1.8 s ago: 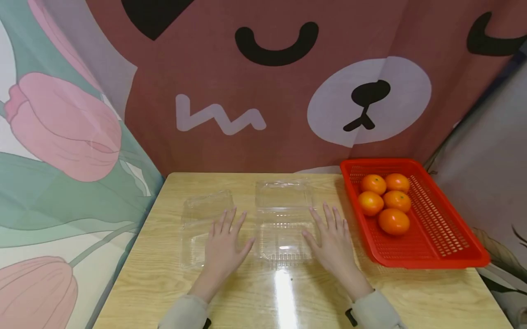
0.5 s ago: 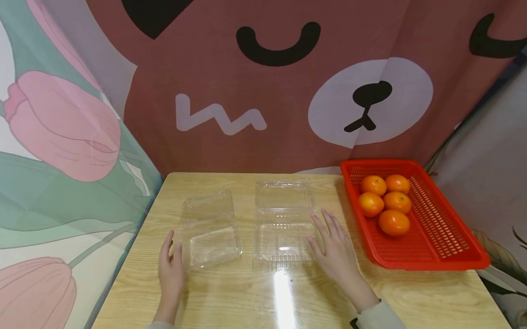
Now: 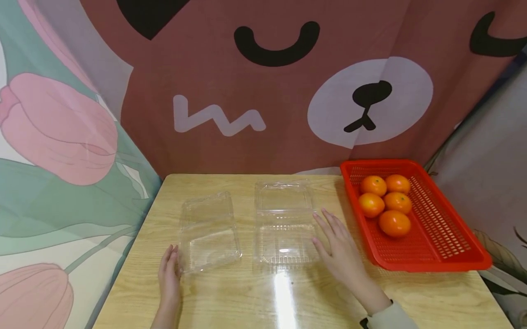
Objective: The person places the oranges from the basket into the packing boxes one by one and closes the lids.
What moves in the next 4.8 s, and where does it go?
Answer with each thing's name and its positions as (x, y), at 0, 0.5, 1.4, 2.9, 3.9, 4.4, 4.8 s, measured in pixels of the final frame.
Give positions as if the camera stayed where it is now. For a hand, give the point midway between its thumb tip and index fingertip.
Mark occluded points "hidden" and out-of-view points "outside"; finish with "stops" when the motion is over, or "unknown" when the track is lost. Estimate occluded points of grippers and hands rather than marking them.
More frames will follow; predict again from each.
orange: (394, 223) (394, 223) (394, 223) (391, 222) (396, 216) (392, 211) (377, 209)
left hand: (173, 249) (185, 248) (191, 250) stops
right hand: (316, 227) (324, 222) (369, 215) (392, 221) (397, 215) (390, 209) (376, 209)

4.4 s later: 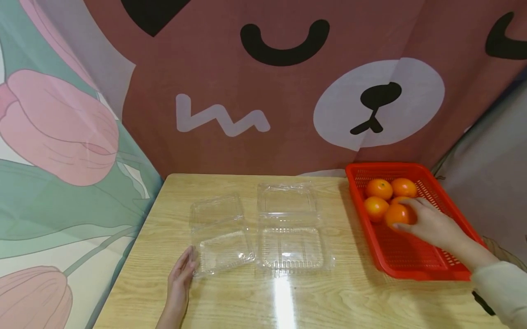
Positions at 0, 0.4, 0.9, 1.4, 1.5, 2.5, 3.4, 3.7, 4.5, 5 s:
orange: (399, 217) (384, 215) (365, 212) (335, 213) (330, 215) (273, 226) (232, 243) (231, 246) stops
right hand: (397, 215) (383, 214) (362, 211) (333, 213) (327, 215) (268, 229) (230, 246) stops

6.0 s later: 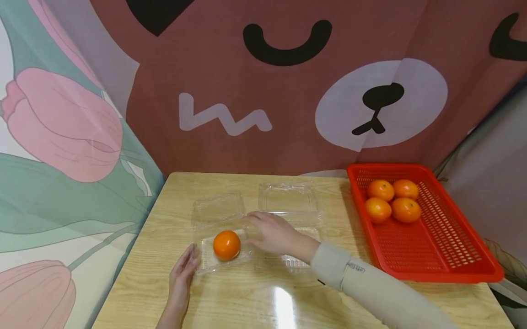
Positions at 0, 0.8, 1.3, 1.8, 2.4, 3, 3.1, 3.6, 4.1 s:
right hand: (246, 231) (286, 217) (314, 211) (338, 204) (370, 198) (377, 194) (378, 194) (379, 197) (377, 204)

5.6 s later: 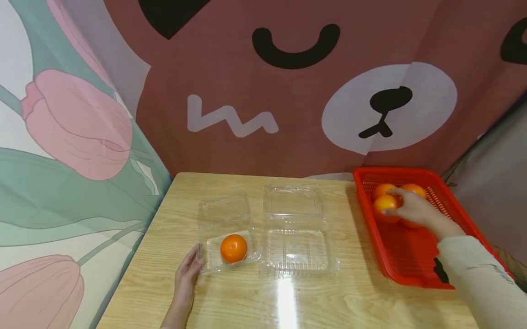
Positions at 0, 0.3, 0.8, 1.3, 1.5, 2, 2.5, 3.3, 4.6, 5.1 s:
orange: (387, 208) (386, 206) (374, 206) (357, 207) (350, 208) (327, 207) (300, 207) (257, 224) (210, 251) (209, 251)
right hand: (387, 202) (386, 202) (373, 204) (354, 206) (348, 206) (323, 207) (296, 207) (254, 225) (206, 251) (205, 251)

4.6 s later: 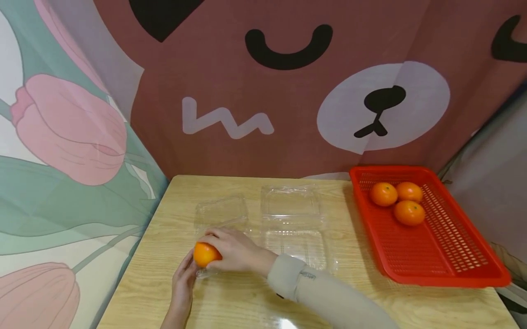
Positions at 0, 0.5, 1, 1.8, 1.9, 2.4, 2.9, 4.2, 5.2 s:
clear plastic clamshell box: (224, 230) (224, 229) (224, 229) (224, 235) (224, 235) (224, 235) (224, 235) (225, 239) (219, 245)
right hand: (203, 255) (202, 255) (204, 255) (220, 226) (224, 221) (237, 209) (240, 206) (246, 214) (249, 254)

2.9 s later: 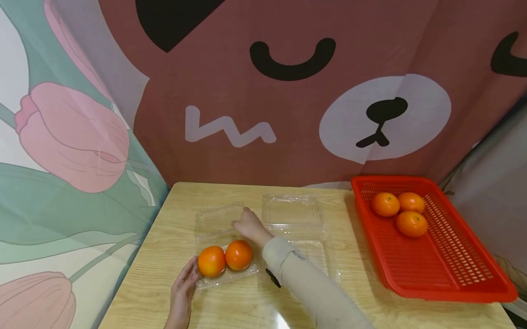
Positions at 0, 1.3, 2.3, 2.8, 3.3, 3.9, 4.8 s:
clear plastic clamshell box: (225, 244) (226, 248) (219, 255) (220, 255) (220, 256) (216, 255) (214, 255)
left hand: (197, 265) (199, 264) (190, 268) (190, 274) (194, 279) stops
right hand: (241, 215) (248, 223) (249, 264) stops

